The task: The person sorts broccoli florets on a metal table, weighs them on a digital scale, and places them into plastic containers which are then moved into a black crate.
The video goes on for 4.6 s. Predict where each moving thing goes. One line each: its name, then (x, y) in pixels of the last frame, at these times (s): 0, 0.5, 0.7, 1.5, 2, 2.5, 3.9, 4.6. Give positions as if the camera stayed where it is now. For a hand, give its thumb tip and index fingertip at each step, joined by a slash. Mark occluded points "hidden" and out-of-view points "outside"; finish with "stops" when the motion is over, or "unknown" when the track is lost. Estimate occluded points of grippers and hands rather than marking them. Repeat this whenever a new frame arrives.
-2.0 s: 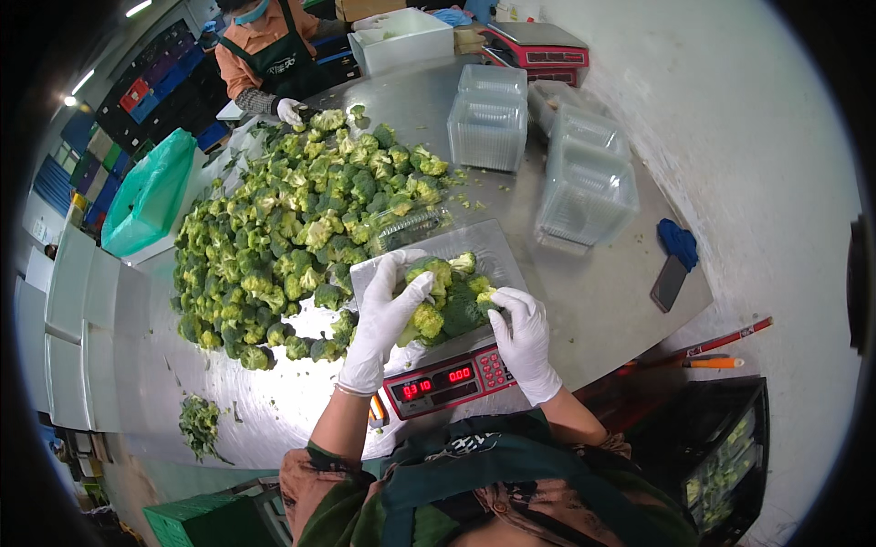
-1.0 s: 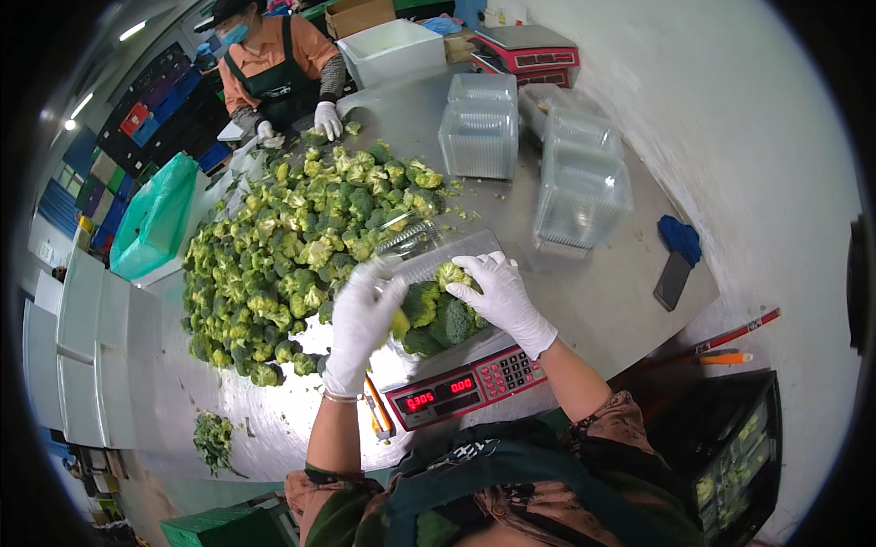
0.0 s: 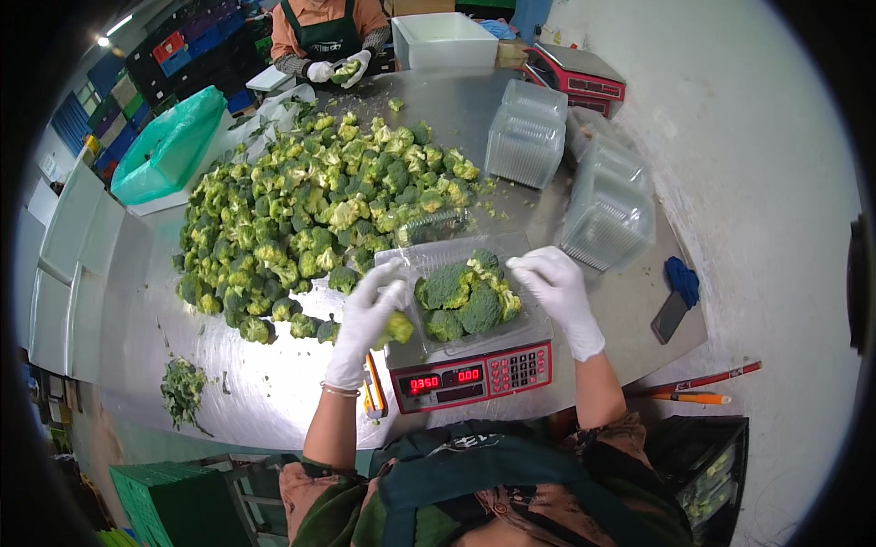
broccoli floret: (397, 328) (321, 353) (311, 349) (284, 324) stops
broccoli floret: hidden (373, 330) (373, 330) (373, 330) (373, 330) (361, 316) (436, 318) (437, 325)
pale broccoli floret: hidden hidden hidden hidden hidden hidden (485, 270) (471, 285)
left hand: (400, 287)/(397, 265) (297, 350)/(312, 336) (307, 348)/(298, 330) (296, 325)/(275, 315) (331, 322)/(327, 304) (367, 326)/(363, 301) (442, 326)/(428, 293) (429, 348)/(418, 327)
right hand: (518, 274)/(517, 267) (549, 307)/(542, 306) (548, 305)/(541, 303) (403, 369)/(394, 358) (454, 335)/(449, 326) (485, 329)/(480, 318) (487, 286)/(496, 254) (476, 302)/(485, 271)

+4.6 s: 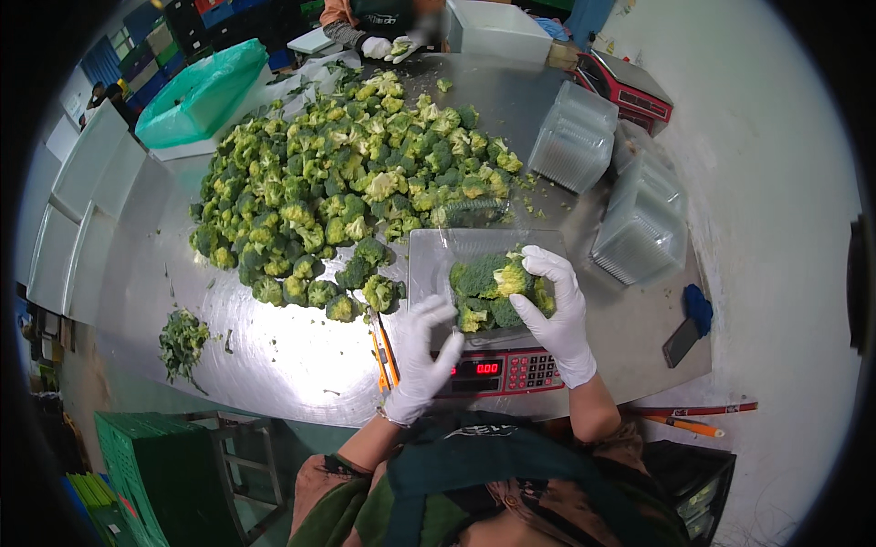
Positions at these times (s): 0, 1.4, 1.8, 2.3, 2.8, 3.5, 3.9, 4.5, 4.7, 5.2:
pale broccoli floret: (512, 278) (401, 300) (462, 323) (549, 290) hidden hidden hidden hidden hidden hidden
left hand: (454, 335)/(448, 312) (401, 311)/(387, 286) (449, 328)/(427, 263) (385, 304)/(386, 283) (366, 270)/(351, 246) (474, 329)/(459, 281) (463, 332)/(459, 298) (453, 344)/(436, 290) (448, 331)/(437, 288) (445, 317)/(432, 287)
right hand: (513, 296)/(529, 266) (500, 327)/(484, 310) (470, 339)/(465, 294) (534, 297)/(542, 268) (492, 267)/(497, 224) (524, 238)/(536, 205) (592, 234)/(546, 221) (540, 327)/(541, 336) (547, 324)/(537, 334) (547, 318)/(537, 328)

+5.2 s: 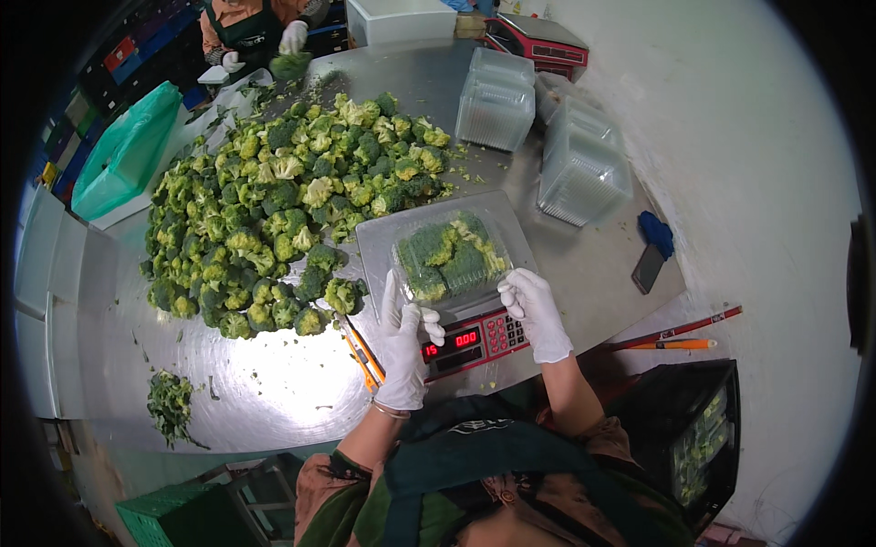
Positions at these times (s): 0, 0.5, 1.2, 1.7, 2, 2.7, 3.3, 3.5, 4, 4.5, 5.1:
clear plastic clamshell container: (450, 260) (457, 263) (714, 439) (703, 469) hidden hidden hidden hidden hidden hidden hidden
clear plastic clamshell container: hidden hidden hidden hidden hidden (589, 162) (613, 162) (593, 169) (518, 245) (516, 236) (516, 236)
bunch of broccoli florets: hidden hidden hidden hidden hidden (218, 308) (224, 270) (223, 280) (241, 294) (234, 280) (239, 273)
left hand: (411, 301)/(391, 276) (365, 228)/(363, 213) (652, 449)/(672, 415) (649, 468)/(669, 448) (653, 466)/(675, 446) (257, 347)/(253, 335) (235, 276)/(217, 259) (232, 282)/(214, 269) (257, 304)/(231, 282) (240, 294)/(219, 280) (230, 287)/(227, 280)
right hand: (511, 275)/(504, 288) (535, 318)/(521, 313) (725, 458)/(725, 438) (715, 467)/(712, 461) (727, 460)/(732, 463) (615, 173)/(615, 169) (652, 156)/(645, 160) (610, 192)/(604, 189) (432, 287)/(411, 243) (249, 269)/(252, 236) (240, 253)/(250, 230)

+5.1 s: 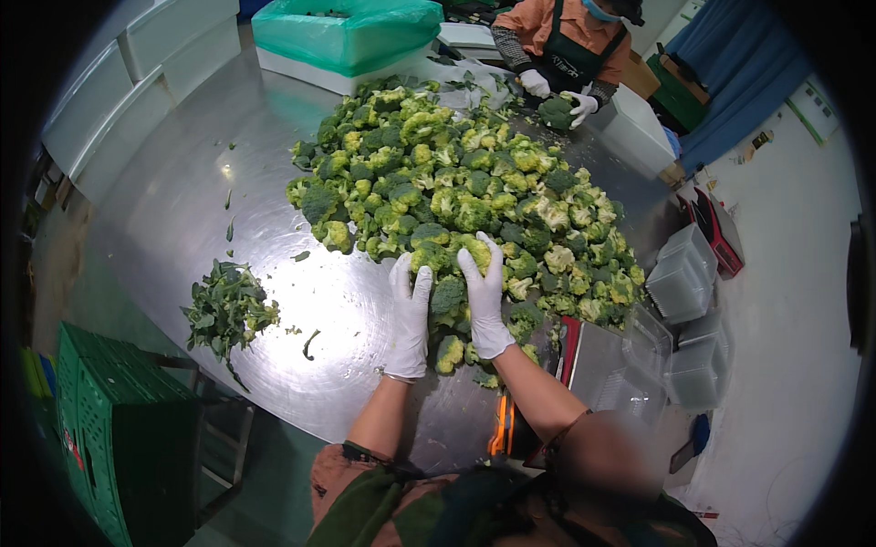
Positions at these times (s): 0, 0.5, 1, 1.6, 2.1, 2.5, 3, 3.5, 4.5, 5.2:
clear plastic clamshell container: (630, 383) (630, 383) (630, 383) (630, 383) (635, 404) (633, 409) (650, 413) (605, 389) (617, 391) (617, 388)
bunch of broccoli florets: (449, 267) (644, 332) (669, 385) (730, 418) (665, 414) (662, 415) (677, 426) (638, 402) (649, 403) (635, 411)
large broccoli floret: hidden hidden (603, 415) (603, 415) (603, 415) (603, 415) (603, 415) (598, 420) (630, 394) (625, 392)
left hand: (424, 268)/(412, 253) (618, 344)/(599, 299) (655, 395)/(652, 358) (724, 432)/(731, 398) (659, 425)/(668, 400) (650, 405)/(668, 392) (663, 406)/(682, 401) (593, 387)/(611, 358) (602, 394)/(616, 363) (608, 401)/(616, 366)
right hand: (464, 250)/(481, 234) (652, 323)/(669, 306) (676, 385)/(684, 375) (732, 425)/(729, 415) (649, 413)/(661, 404) (649, 411)/(660, 393) (671, 415)/(682, 390) (637, 390)/(654, 367) (679, 378)/(682, 354) (636, 400)/(649, 368)

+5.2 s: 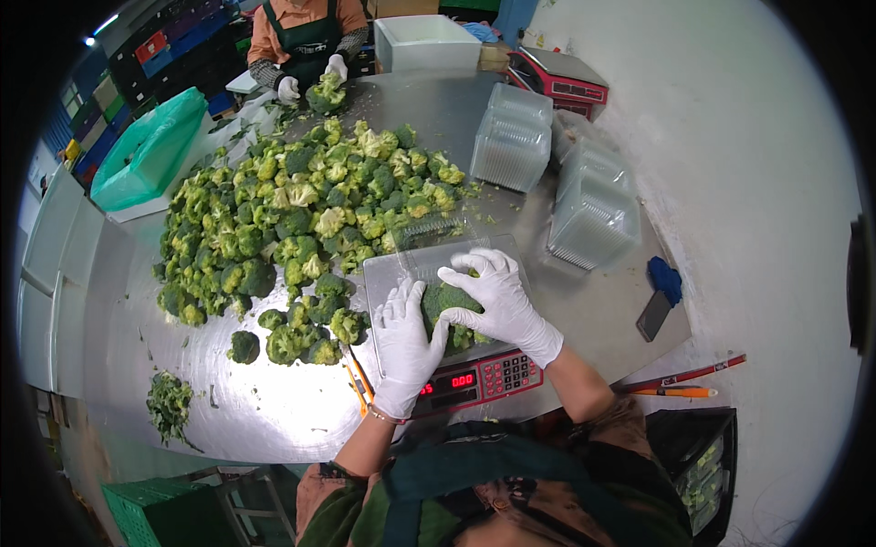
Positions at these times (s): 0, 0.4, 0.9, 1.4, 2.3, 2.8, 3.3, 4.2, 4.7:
clear plastic clamshell container: (449, 301) (464, 300) (466, 301) (469, 301) (458, 306) stops
bunch of broccoli florets: (465, 317) (484, 300) (479, 308) (482, 305) (459, 301) stops
large broccoli floret: (441, 304) hidden hidden hidden (417, 302) stops
small broccoli floret: (323, 351) (323, 351) (323, 351) (323, 351) (323, 351) (320, 349) (421, 379) (459, 335) (464, 332)
left hand: (442, 320)/(419, 282) (474, 321)/(462, 276) (475, 322)/(456, 273) (485, 336)/(459, 272) (293, 366)/(286, 356) (326, 361)/(308, 341) (428, 402)/(410, 359) (440, 344)/(421, 284) (440, 344)/(422, 281)
right hand: (454, 306)/(456, 264) (488, 295)/(502, 263) (490, 299)/(490, 271) (494, 293)/(496, 269) (589, 311)/(571, 305) (564, 326)/(543, 321) (433, 363)/(418, 353) (472, 355)/(467, 336) (482, 352)/(481, 324)

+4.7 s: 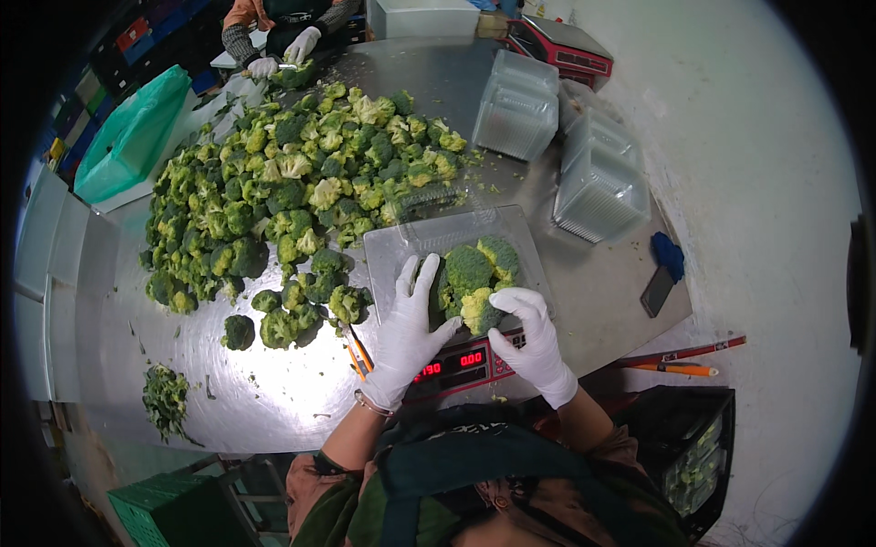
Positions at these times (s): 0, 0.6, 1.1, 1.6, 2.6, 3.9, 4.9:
left hand: (449, 322)/(430, 255) (446, 319)/(428, 257) (445, 317)/(427, 254) (436, 315)/(427, 253) (310, 323)/(309, 307) (439, 301)/(382, 249) (389, 295)/(395, 271)
right hand: (495, 330)/(496, 302) (494, 324)/(488, 315) (489, 332)/(479, 324) (481, 322)/(477, 316) (525, 284)/(528, 261) (504, 194)/(504, 172) (500, 258)/(492, 227)

